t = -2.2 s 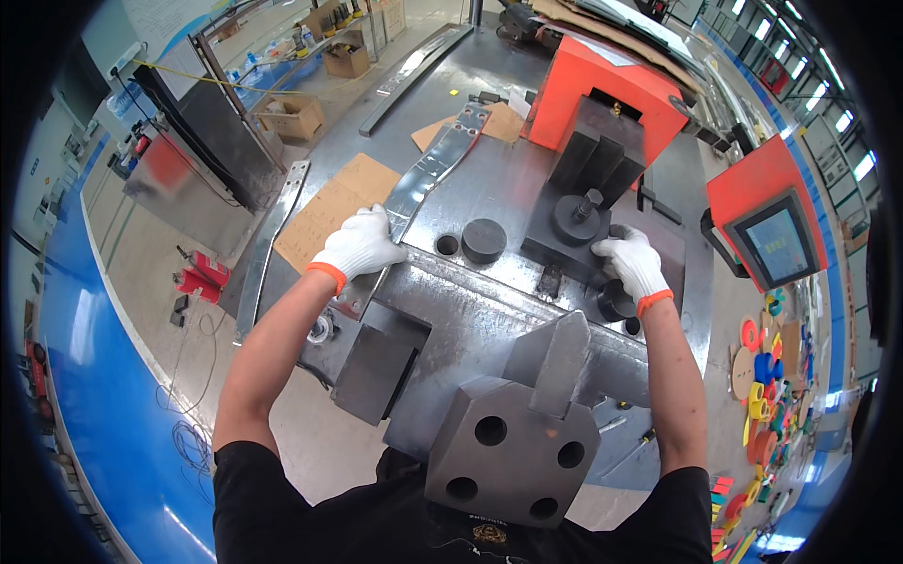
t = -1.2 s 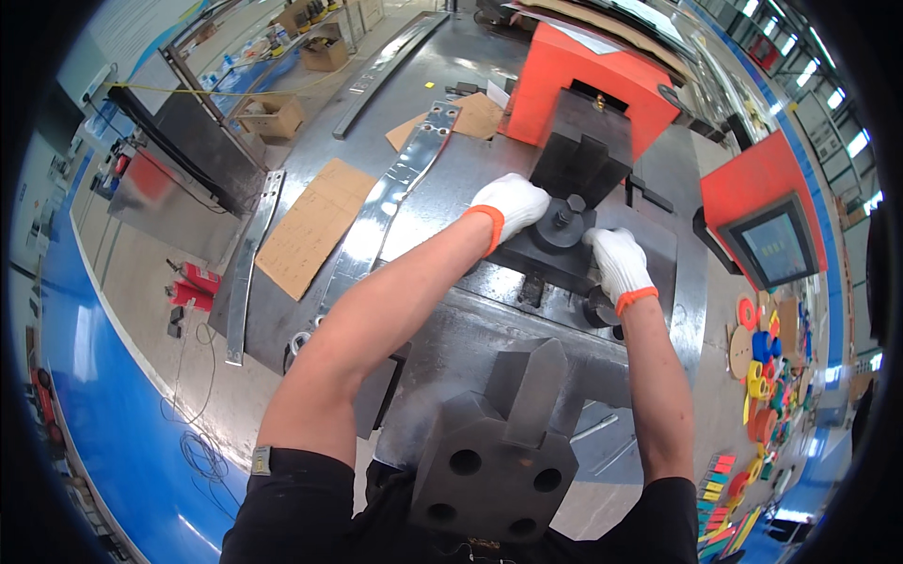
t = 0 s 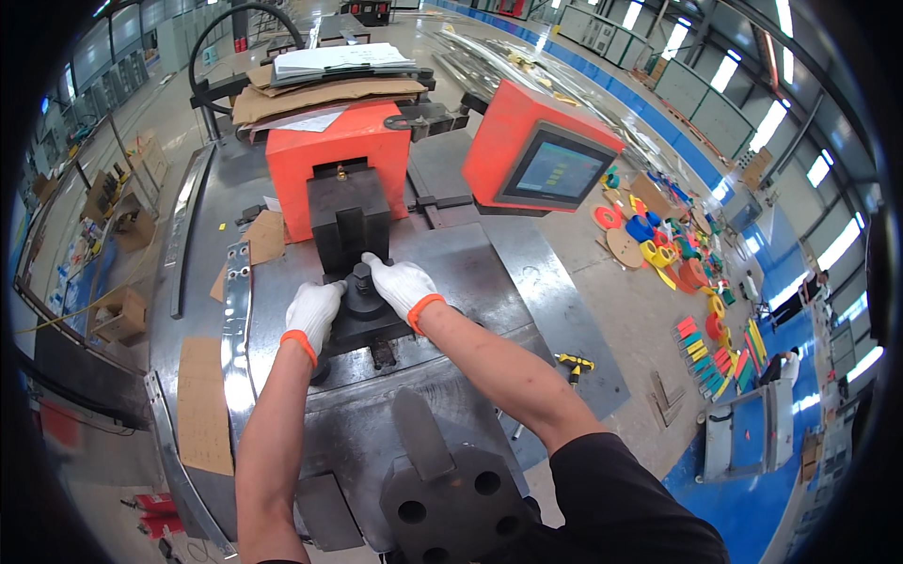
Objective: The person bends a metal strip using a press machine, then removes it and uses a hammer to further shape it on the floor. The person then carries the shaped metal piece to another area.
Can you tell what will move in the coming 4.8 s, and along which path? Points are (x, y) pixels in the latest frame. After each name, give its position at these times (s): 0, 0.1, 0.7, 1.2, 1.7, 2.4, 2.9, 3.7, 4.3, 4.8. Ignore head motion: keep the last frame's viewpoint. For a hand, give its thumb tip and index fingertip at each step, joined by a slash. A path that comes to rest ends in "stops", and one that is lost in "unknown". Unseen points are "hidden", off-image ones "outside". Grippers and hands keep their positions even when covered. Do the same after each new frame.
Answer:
bent shiny metal strip with holes: (237, 369) (237, 369) (237, 369) (237, 369) (237, 369) (230, 376) (222, 383) (226, 385) (236, 347) (274, 351)
left hand: (343, 282)/(326, 297) (347, 283)/(326, 297) (350, 278)/(338, 296) (350, 279)/(345, 293) (329, 290)/(318, 291) (244, 430)/(203, 387) (210, 451)/(194, 425) (179, 430)/(177, 395) (182, 373)/(184, 342) (225, 379)/(230, 347)
right hand: (371, 251)/(387, 281) (374, 252)/(390, 282) (379, 260)/(391, 275) (402, 256)/(400, 262) (396, 265)/(412, 260) (406, 255)/(411, 257) (416, 253)/(416, 258) (417, 248)/(423, 257) (403, 251)/(419, 257) (385, 264)/(415, 263)

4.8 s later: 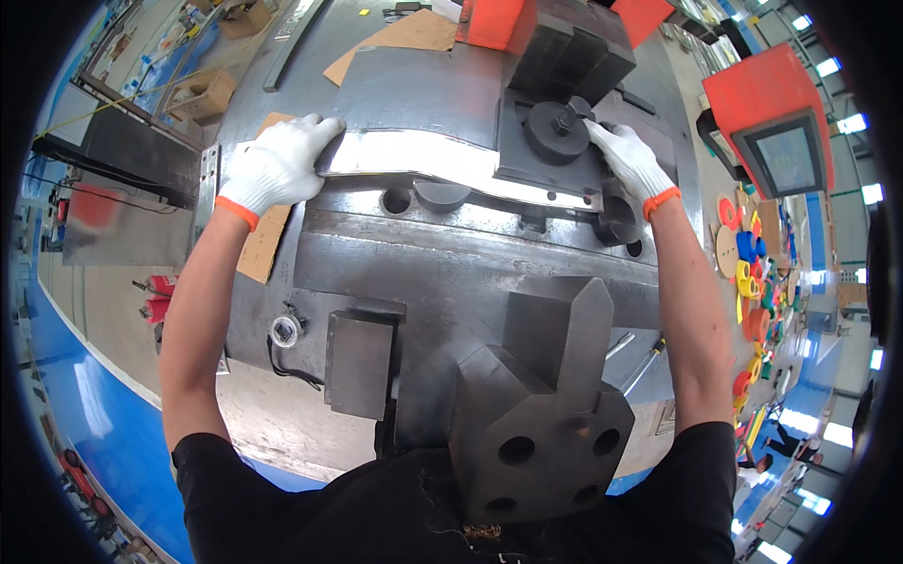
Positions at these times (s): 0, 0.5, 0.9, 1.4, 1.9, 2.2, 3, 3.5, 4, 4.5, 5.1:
bent shiny metal strip with holes: (395, 151) (439, 157) (465, 159) (452, 164) (453, 163) (455, 163) (458, 155) (461, 159) (462, 162) (458, 162) (464, 167)
left hand: (312, 165)/(335, 129) (346, 168)/(367, 131) (337, 171)/(364, 129) (352, 173)/(372, 133) (355, 170)/(374, 134) (357, 170)/(377, 135) (359, 157)/(378, 123) (367, 163)/(386, 130) (369, 168)/(387, 131) stops
right hand: (577, 119)/(596, 138) (604, 220)/(619, 162) (586, 223)/(622, 171) (584, 225)/(615, 175) stops

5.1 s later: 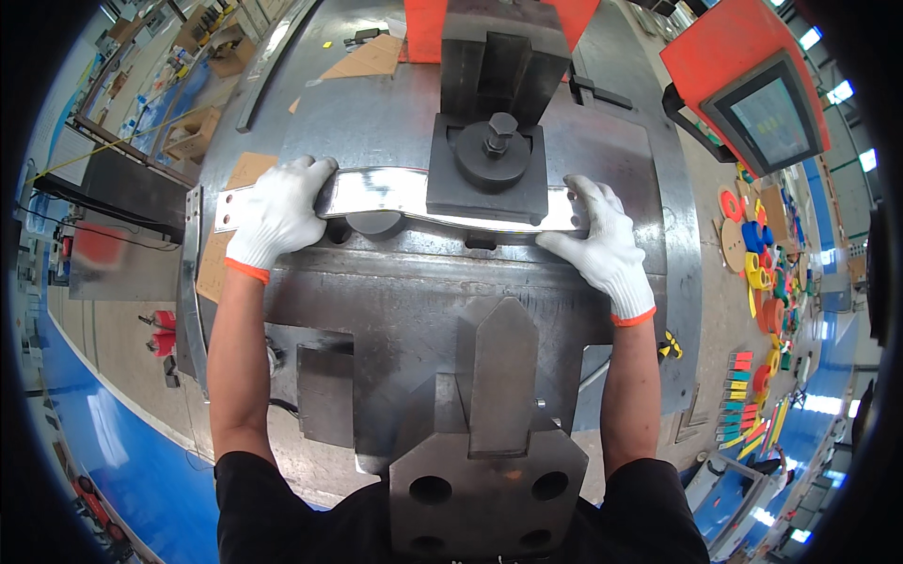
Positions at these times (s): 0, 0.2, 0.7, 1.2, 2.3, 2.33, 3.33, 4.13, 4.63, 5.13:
right hand: (544, 239)/(570, 181) (545, 238)/(572, 181) (545, 237)/(572, 180) (547, 240)/(572, 180) (528, 243)/(567, 182) (527, 243)/(567, 182) (518, 247)/(558, 191) (523, 243)/(564, 183) stops

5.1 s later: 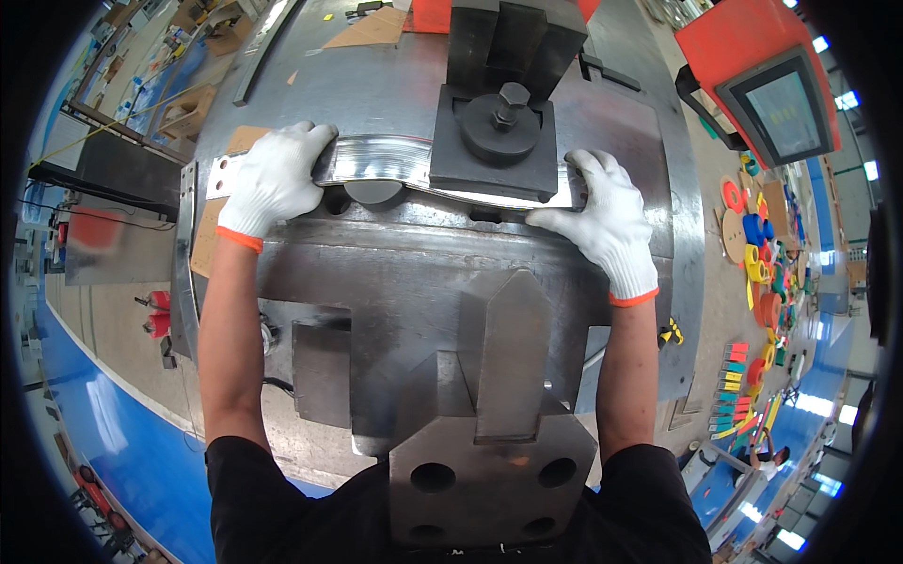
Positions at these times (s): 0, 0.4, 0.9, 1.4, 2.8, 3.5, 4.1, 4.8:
bent shiny metal strip with holes: (387, 159) (388, 158) (386, 162) (383, 163) (386, 147) (363, 142) (270, 152) (263, 222)
black die block with round clamp and bolt: (495, 142) (495, 142) (495, 142) (495, 142) (495, 129) (494, 117) stops
left hand: (313, 172)/(329, 135) (310, 175)/(329, 137) (305, 175)/(326, 137) (304, 177)/(319, 141) (311, 160)/(332, 119) (287, 160)/(309, 119) (201, 181)/(208, 151) (255, 302)/(224, 252)
right hand: (532, 218)/(575, 156) (534, 219)/(575, 158) (527, 221)/(570, 159) (524, 222)/(565, 163) (504, 183)/(556, 110) (506, 170)/(562, 106) (515, 170)/(562, 107) (524, 169)/(561, 102)

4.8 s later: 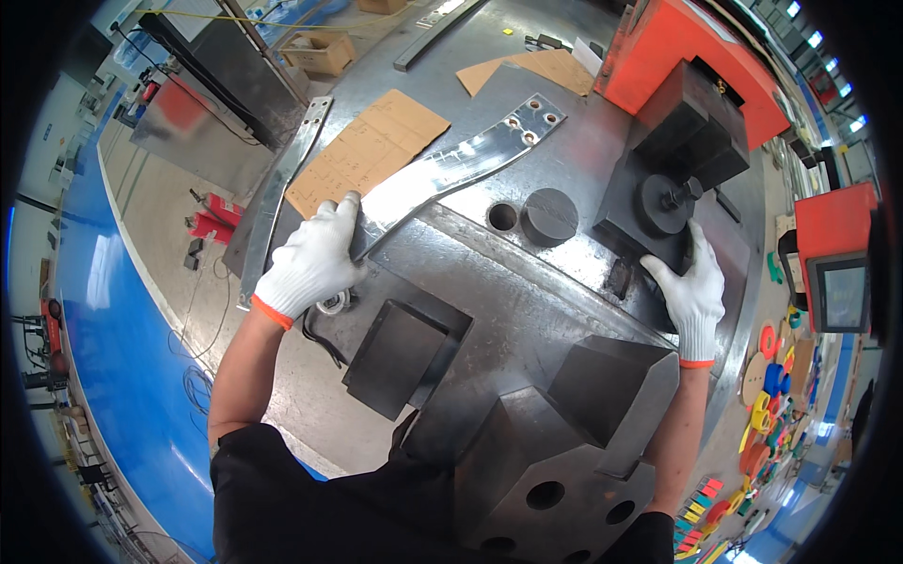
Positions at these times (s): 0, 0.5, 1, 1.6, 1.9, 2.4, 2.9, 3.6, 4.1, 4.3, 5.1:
bent shiny metal strip with holes: (402, 193) (413, 206) (417, 213) (417, 210) (417, 205) (417, 207) (423, 209) (422, 207) (429, 218) (440, 213) (441, 207)
left hand: (357, 263)/(347, 201) (382, 290)/(377, 207) (382, 304)/(364, 221) (359, 312)/(337, 239) (361, 313)/(335, 239) (359, 319)/(333, 248) (378, 308)/(350, 238) (375, 308)/(347, 236) (403, 324)/(364, 252) (423, 334)/(373, 261) (387, 339)/(386, 259)

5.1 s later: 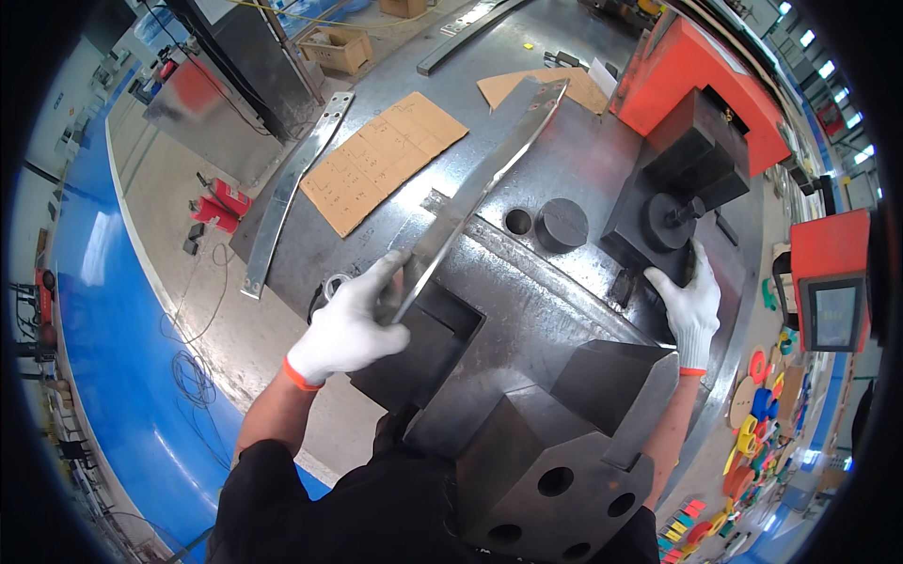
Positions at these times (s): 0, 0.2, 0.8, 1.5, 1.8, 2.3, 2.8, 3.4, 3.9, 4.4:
bent shiny metal strip with holes: (459, 209) (474, 226) (472, 233) (479, 213) (484, 207) (480, 209) (482, 171) (509, 157) (502, 157) (489, 209)
left hand: (397, 333)/(400, 255) (388, 322)/(435, 307) (391, 319)/(390, 289) (439, 333)/(396, 273) (435, 328)/(399, 273) (424, 330)/(390, 281) (433, 303)/(403, 270) (437, 301)/(407, 260) (436, 303)/(406, 252) (444, 299)/(412, 214)

